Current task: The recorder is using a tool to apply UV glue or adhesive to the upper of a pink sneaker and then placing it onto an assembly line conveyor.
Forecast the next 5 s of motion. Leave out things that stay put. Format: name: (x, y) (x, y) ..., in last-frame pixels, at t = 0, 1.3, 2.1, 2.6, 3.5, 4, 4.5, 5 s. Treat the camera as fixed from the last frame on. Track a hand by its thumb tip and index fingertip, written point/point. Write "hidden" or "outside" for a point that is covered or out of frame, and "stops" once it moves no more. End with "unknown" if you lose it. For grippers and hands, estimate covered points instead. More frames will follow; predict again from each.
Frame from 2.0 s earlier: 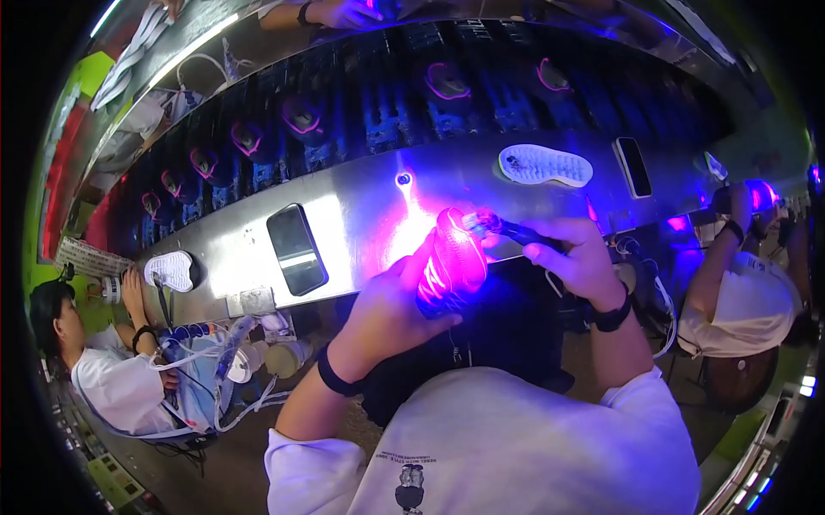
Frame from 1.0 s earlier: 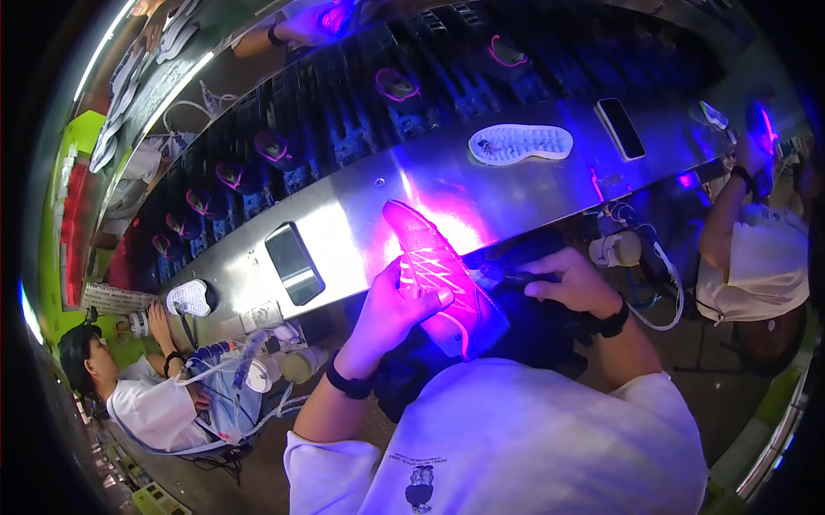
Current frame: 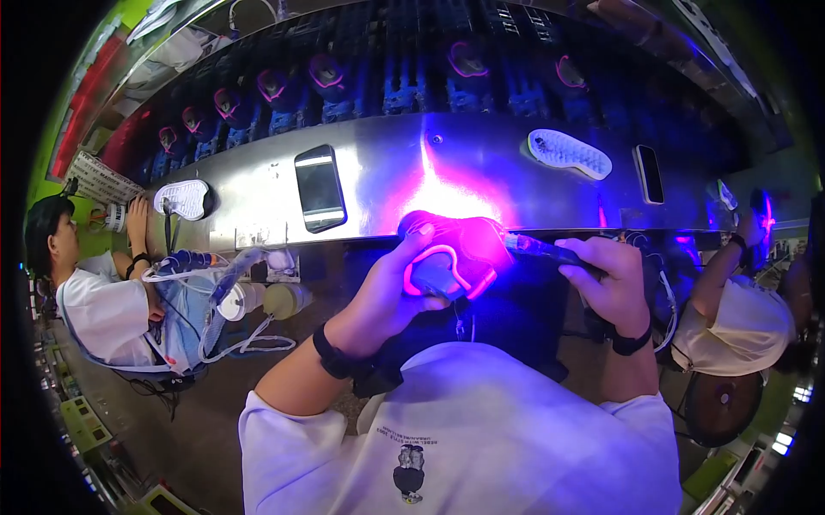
black-handled glue brush: (544, 250) (522, 208) (567, 176) (566, 178) (569, 173) (542, 199) (508, 211) (509, 241)
pink sneaker upper: (454, 255) (466, 214) (338, 94) hidden hidden (353, 68) stops
pink sneaker upper: (570, 72) (570, 72) (570, 72) (570, 72) (547, 92) (545, 179) (458, 246) (454, 243)
left hand: (424, 229)/(453, 241) (467, 234)/(466, 183) (362, 67)/(349, 75) (423, 64)/(410, 66) (488, 62)/(486, 67) (482, 222)/(476, 165) (473, 295)/(468, 256) (463, 290)/(470, 259)
right hand: (566, 272)/(560, 242) (529, 232)/(532, 202) (565, 203)/(566, 182) (563, 203)/(569, 183) (563, 196)/(569, 177) (546, 218)/(546, 192) (514, 226)/(512, 209) (509, 250)/(504, 236)

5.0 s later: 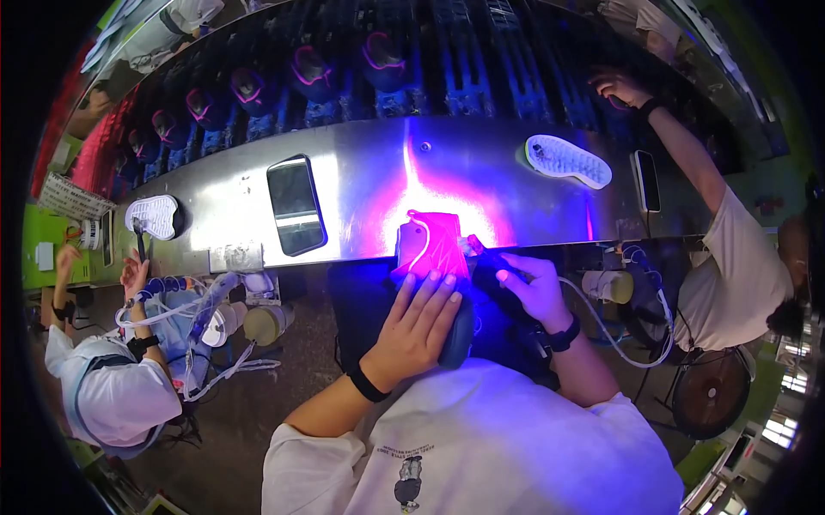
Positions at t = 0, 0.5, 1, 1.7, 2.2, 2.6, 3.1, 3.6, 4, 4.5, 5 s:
black-handled glue brush: (496, 263) (509, 298) (532, 309) (575, 276) (561, 221) (547, 211) (549, 241) (535, 265) (556, 294) (567, 261) (546, 231)
pink sneaker upper: (436, 277) (443, 276) (474, 276) (518, 226) (491, 184) (494, 234) (510, 264) (509, 253) (487, 244) (482, 264) (475, 240)
left hand: (447, 324)/(454, 293) (454, 324)/(464, 289) (495, 307)/(493, 254) (534, 254)/(523, 189) (469, 235)/(476, 150) (490, 299)/(487, 212) (511, 308)/(502, 244) (508, 266)/(491, 237) (487, 251)/(469, 225) (450, 231)/(473, 241) (453, 240)/(508, 260)
right hand: (497, 274)/(491, 257) (517, 312)/(508, 294) (537, 324)/(526, 305) (575, 299)/(581, 274) (556, 239)/(551, 219) (556, 232)/(548, 205) (557, 261)/(551, 237) (545, 281)/(536, 261) (566, 311)/(560, 292) (583, 281)/(580, 253) (560, 247)/(555, 218)

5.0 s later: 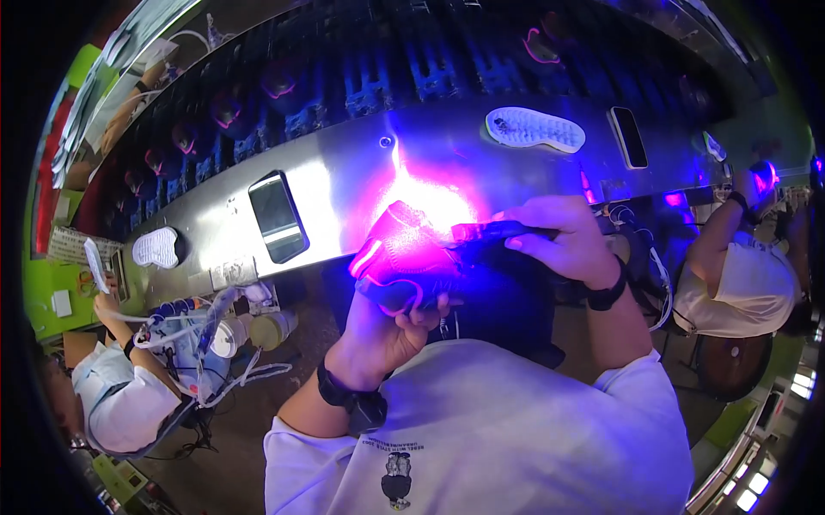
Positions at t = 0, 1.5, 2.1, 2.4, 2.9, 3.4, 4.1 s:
black-handled glue brush: (492, 232) (541, 149) (532, 152) (541, 151) (547, 150) stops
pink sneaker upper: (406, 257) (383, 154) (315, 84) (326, 73) stops
left hand: (392, 253)/(452, 267) (349, 147)/(349, 132) (323, 64)/(315, 65) (365, 147)/(373, 146) (395, 194)/(402, 199) (397, 196)/(410, 198) (400, 196)/(414, 196)
right hand: (511, 247)/(501, 216) (545, 171)/(541, 156) (535, 182)/(534, 163) (543, 179)/(542, 160) (542, 175)/(543, 156) (544, 176)/(547, 157) (547, 177)/(550, 161)

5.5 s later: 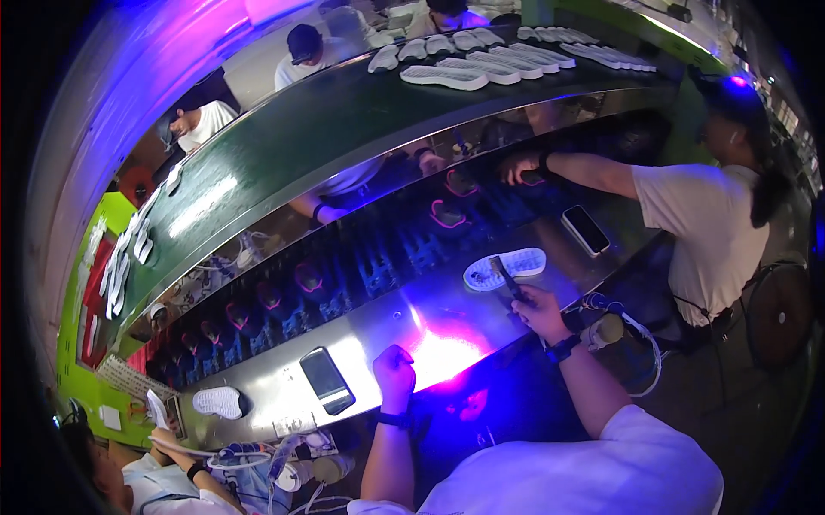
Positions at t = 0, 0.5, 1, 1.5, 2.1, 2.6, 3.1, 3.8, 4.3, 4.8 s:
black-handled glue brush: (511, 283) (509, 282) (506, 282) (505, 281) (513, 281) (515, 281) (517, 281) (526, 277) (525, 268) (528, 270)
left hand: (399, 360)/(410, 360) (401, 357)/(408, 357) (398, 352)/(403, 353) (402, 353)/(409, 352) (405, 349)/(414, 349) (406, 349)/(415, 349) (409, 348)/(417, 348) (365, 364)/(362, 353) unknown
right hand: (513, 305)/(511, 290) (511, 302)/(510, 293) (507, 303)/(505, 289) (508, 301)/(507, 287) (514, 300)/(512, 289) (515, 300)/(514, 287) (518, 300)/(517, 286) (527, 294)/(524, 283) stops

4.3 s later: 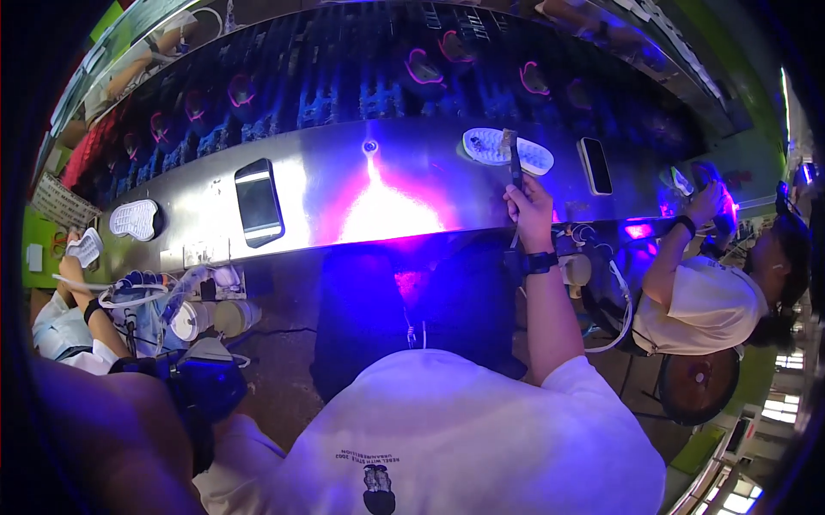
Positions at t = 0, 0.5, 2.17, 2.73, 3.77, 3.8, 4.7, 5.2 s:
black-handled glue brush: (516, 165) (517, 169) (505, 181) (501, 182) (517, 169) (521, 169) (478, 214) (457, 232)
pink sneaker upper: (455, 48) (455, 48) (455, 48) hidden (433, 169) (432, 181) (397, 253) (403, 258)
right hand: (509, 187)/(510, 174) (510, 191)/(512, 178) (500, 208)/(505, 188) (499, 208)/(502, 189) (514, 196)/(512, 182) (517, 197)/(515, 183) (483, 228)/(482, 213) (460, 245)/(458, 232)

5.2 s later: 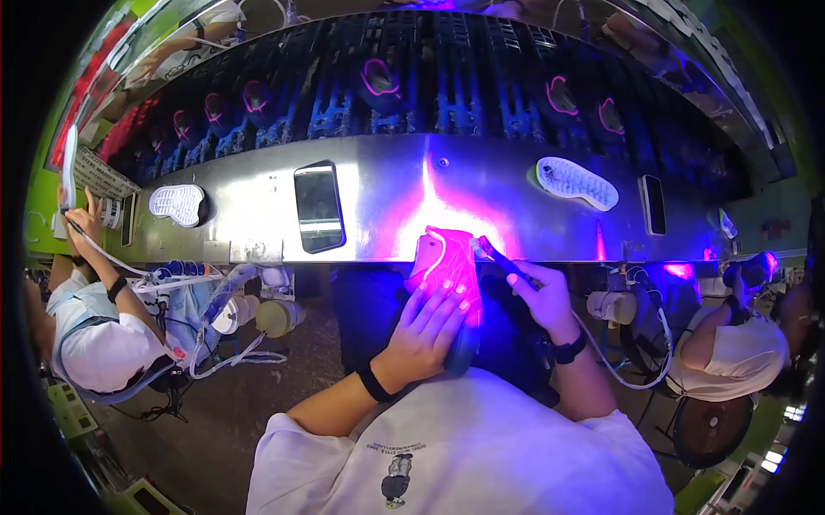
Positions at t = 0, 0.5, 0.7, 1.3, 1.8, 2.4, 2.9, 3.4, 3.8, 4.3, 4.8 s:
black-handled glue brush: (507, 264) (510, 284) (513, 302) (543, 319) (569, 319) (586, 238) (555, 216) (564, 228) (553, 245) (572, 294) (588, 277)
pink sneaker upper: (447, 290) (450, 288) (454, 288) (482, 286) (516, 262) (517, 208) (492, 222) (518, 247) (526, 259) (516, 250) (512, 255)
left hand: (456, 336)/(464, 303) (455, 333)/(467, 302) (460, 332)/(473, 300) (499, 324)/(511, 270) (536, 285)/(535, 229) (540, 235)/(527, 168) (489, 264)/(481, 184) (533, 300)/(527, 219) (538, 272)/(520, 234) (532, 256)/(510, 229) (508, 230)/(511, 234)
right hand: (509, 279)/(507, 264) (514, 297)/(512, 280) (520, 314)/(513, 299) (549, 336)/(539, 319) (564, 335)/(564, 316) (588, 256)/(593, 232) (560, 232)/(553, 217) (574, 248)/(568, 225) (558, 266)/(554, 247) (584, 309)/(577, 291) (590, 295)/(589, 273)

